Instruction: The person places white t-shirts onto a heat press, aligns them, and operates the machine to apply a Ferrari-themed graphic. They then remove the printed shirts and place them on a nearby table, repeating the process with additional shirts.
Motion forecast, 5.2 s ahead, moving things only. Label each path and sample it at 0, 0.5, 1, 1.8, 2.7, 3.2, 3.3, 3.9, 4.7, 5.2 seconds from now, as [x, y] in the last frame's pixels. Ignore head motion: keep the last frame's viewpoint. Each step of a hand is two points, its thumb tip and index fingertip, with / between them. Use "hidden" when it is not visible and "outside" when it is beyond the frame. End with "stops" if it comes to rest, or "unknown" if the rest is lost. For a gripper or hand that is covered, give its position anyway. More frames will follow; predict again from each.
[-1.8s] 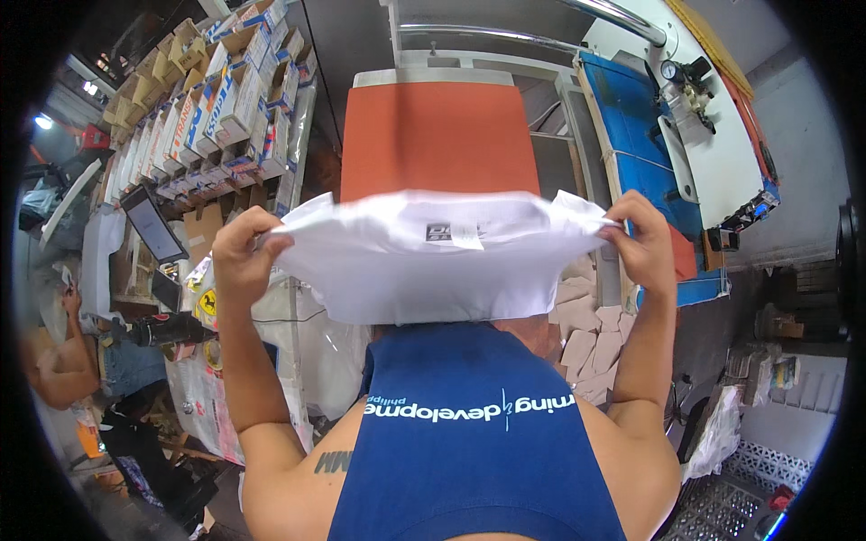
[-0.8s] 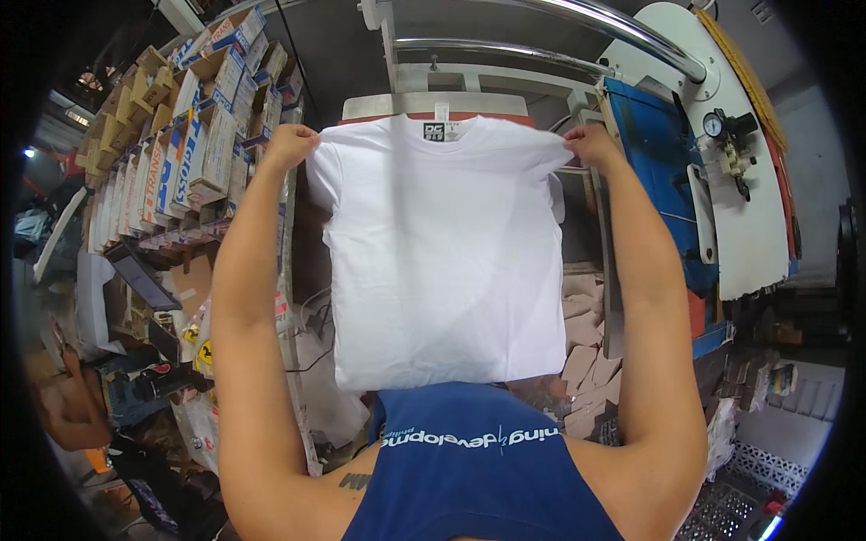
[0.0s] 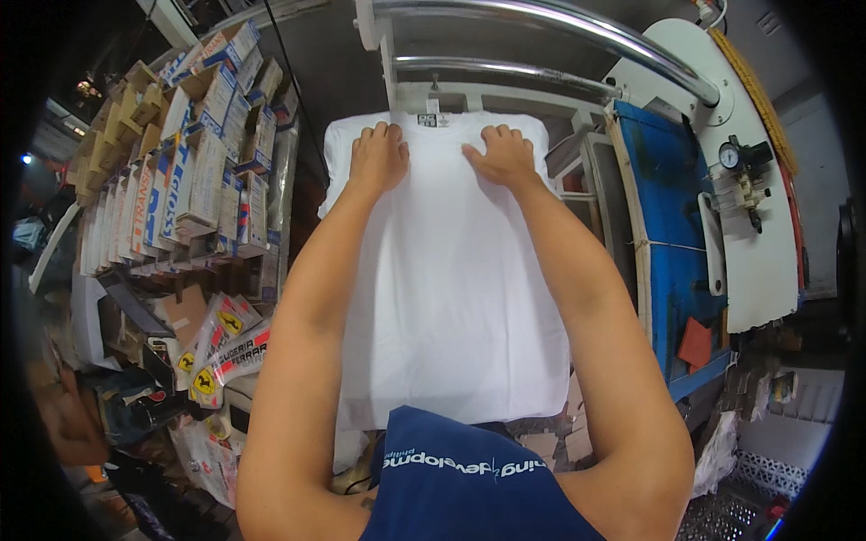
plain white t-shirt: [447, 264] [443, 262] [442, 264] [447, 290] [439, 258] [441, 253] [442, 255] [449, 271] stops
left hand: [402, 154]/[398, 136] [339, 351]/[328, 337] [327, 373]/[331, 369] [318, 376]/[326, 369] [322, 177]/[343, 185] [332, 165]/[342, 172] [325, 162]/[334, 173] [309, 179]/[314, 180] [328, 384]/[329, 381] [204, 366]/[194, 363]
right hand: [465, 153]/[484, 138] [555, 341]/[562, 335] [564, 353]/[562, 357] [566, 361]/[556, 361] [544, 173]/[560, 172] [548, 156]/[541, 167] [553, 156]/[547, 167] [570, 154]/[570, 164] unknown

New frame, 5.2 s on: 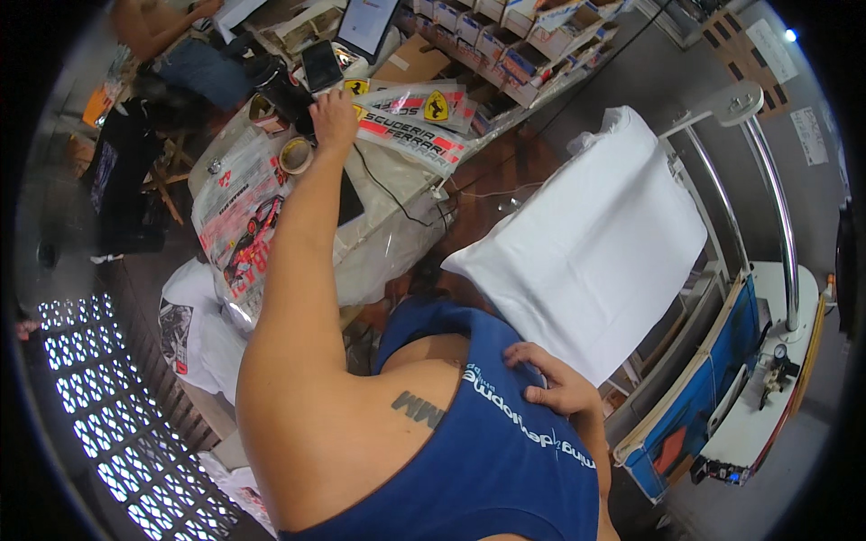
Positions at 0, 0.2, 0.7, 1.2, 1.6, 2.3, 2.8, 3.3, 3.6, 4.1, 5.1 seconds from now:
Scuderia Ferrari logo transfer strip: [395, 133] [402, 133] [399, 108] [636, 294] [631, 256] [627, 253] [608, 239] [607, 246] [602, 302] [596, 307] [594, 305]
black-handled scissors: hidden hidden hidden hidden hidden hidden hidden [674, 416] [563, 400] [565, 385] [557, 383]
left hand: [352, 108]/[347, 98] [344, 101]/[341, 99] [347, 72]/[340, 70] [605, 251]/[608, 255] [590, 158]/[592, 156] [602, 221]/[611, 217] [623, 268]/[633, 258] [636, 274]/[645, 269] [592, 347]/[603, 346] stops
right hand: [521, 397]/[508, 367] [521, 390]/[506, 361] [530, 385]/[513, 357] [569, 287]/[596, 252] [653, 316]/[660, 305] [776, 438]/[777, 438] [768, 447]/[775, 444] [655, 419]/[666, 407] [553, 403]/[559, 394] [557, 387]/[555, 380] [549, 382]/[551, 378]

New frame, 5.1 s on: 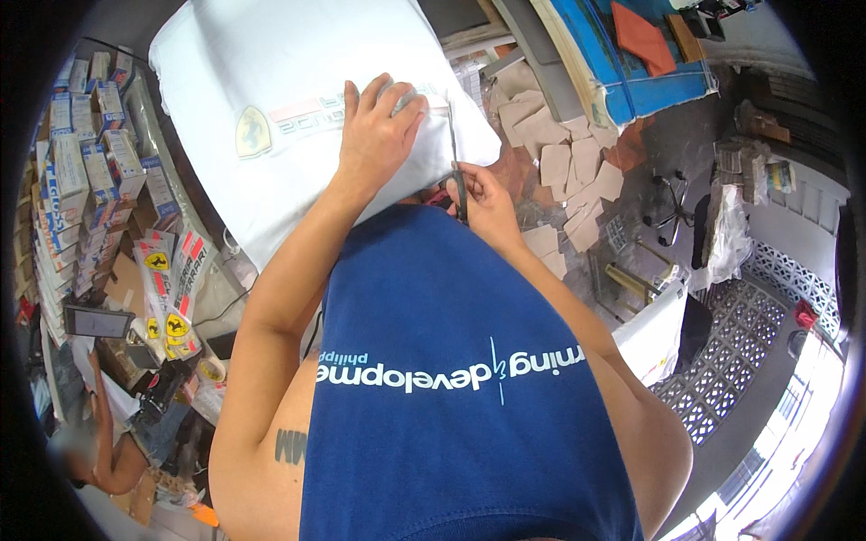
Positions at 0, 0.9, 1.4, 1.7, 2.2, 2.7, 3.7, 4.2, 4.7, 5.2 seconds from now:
Scuderia Ferrari logo transfer strip: [333, 119] [323, 116] [273, 134] [289, 121] [295, 121] [296, 125] [297, 134] [337, 139] [335, 40] [291, 70]
black-handled scissors: [456, 165] [488, 141] [463, 148] [435, 164] [423, 156] [421, 157] [421, 143] [523, 143] hidden hidden
left hand: [419, 116]/[422, 101] [414, 123]/[413, 101] [331, 103]/[326, 85] [369, 111]/[370, 88] [383, 117]/[390, 108] [382, 116]/[390, 108] [387, 127]/[394, 118] [410, 171]/[417, 144] [237, 74]/[230, 74] [259, 136]/[243, 113]
right hand: [444, 183]/[451, 167] [481, 135]/[481, 131] [456, 167]/[457, 146] [435, 188]/[433, 173] [415, 171]/[418, 162] [413, 180]/[419, 166] [412, 158]/[417, 149] [516, 147]/[518, 124] unknown

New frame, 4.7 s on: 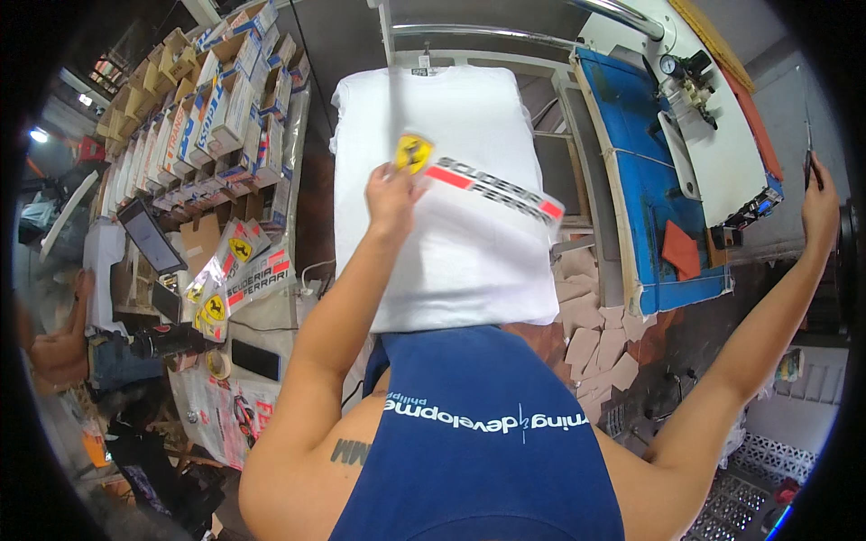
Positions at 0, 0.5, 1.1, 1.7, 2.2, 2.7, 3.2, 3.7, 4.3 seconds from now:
Scuderia Ferrari logo transfer strip: [480, 185] [442, 190] [431, 127] [430, 119] stops
left hand: [406, 166]/[396, 161] [396, 223]/[394, 198] [408, 172]/[395, 142] [392, 165]/[372, 137] stops
right hand: [814, 168]/[814, 152] [794, 158]/[795, 147] [490, 164]/[499, 144] [481, 158]/[498, 135] stops

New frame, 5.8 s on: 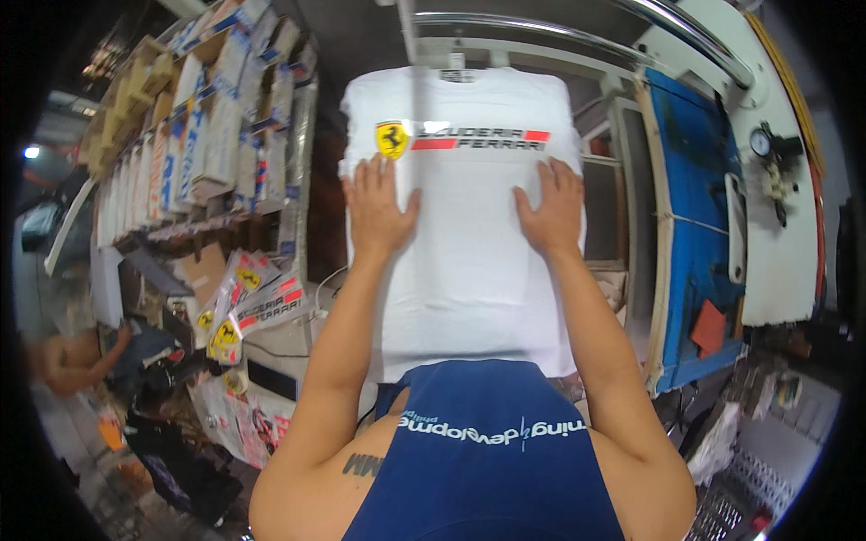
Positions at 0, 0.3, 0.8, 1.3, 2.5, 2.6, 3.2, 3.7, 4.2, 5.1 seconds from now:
heat press head with blue plate and control box: [731, 223] [731, 223] [731, 223] [731, 223] [731, 223] [731, 223] [728, 211] [678, 207] [545, 224] [470, 211]
right hand: [519, 192]/[543, 165] [522, 191]/[544, 164] [522, 192]/[545, 165] [520, 205]/[543, 173] [529, 186]/[547, 163] [536, 183]/[554, 160] [746, 290]/[752, 300] [687, 315]/[703, 310] [514, 350]/[637, 336] [344, 440]/[336, 435]

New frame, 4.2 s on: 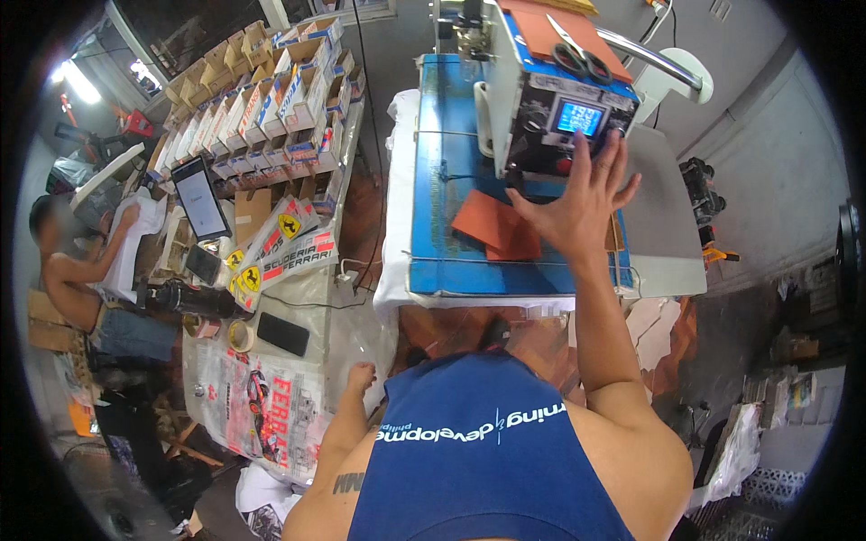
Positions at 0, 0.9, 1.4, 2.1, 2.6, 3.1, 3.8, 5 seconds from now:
heat press head with blue plate and control box: [528, 149] [480, 152] stops
white t-shirt with red Ferrari car print: hidden outside outside outside outside outside outside [675, 364]
left hand: [375, 365]/[377, 368] [435, 461]/[434, 459] outside outside outside outside outside [577, 384]/[573, 382]
right hand: [517, 192]/[581, 132] [360, 340]/[353, 334] [451, 522]/[445, 522] outside outside outside outside [716, 339]/[716, 334]

